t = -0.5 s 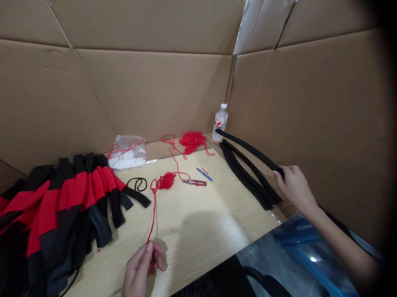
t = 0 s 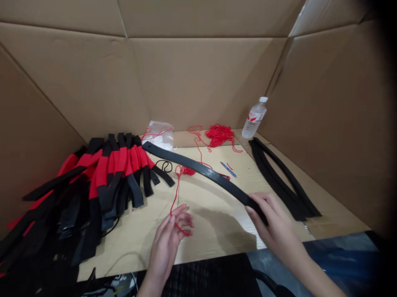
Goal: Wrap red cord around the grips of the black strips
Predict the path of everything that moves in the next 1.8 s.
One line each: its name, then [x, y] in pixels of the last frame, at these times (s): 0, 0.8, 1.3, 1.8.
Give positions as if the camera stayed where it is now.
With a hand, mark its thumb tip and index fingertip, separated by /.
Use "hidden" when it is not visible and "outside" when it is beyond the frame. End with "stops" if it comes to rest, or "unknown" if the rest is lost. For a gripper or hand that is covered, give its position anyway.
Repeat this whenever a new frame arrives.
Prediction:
long black strip: [211, 174] [181, 209] [176, 216] [176, 215]
red cord: [176, 198] [159, 196] [165, 196] [168, 197]
left hand: [174, 214]/[183, 207] [151, 217]/[160, 204] [158, 221]/[163, 210] [165, 220]/[166, 207]
right hand: [250, 207]/[246, 196] [227, 235]/[222, 221] [231, 238]/[220, 225] [224, 234]/[218, 216]

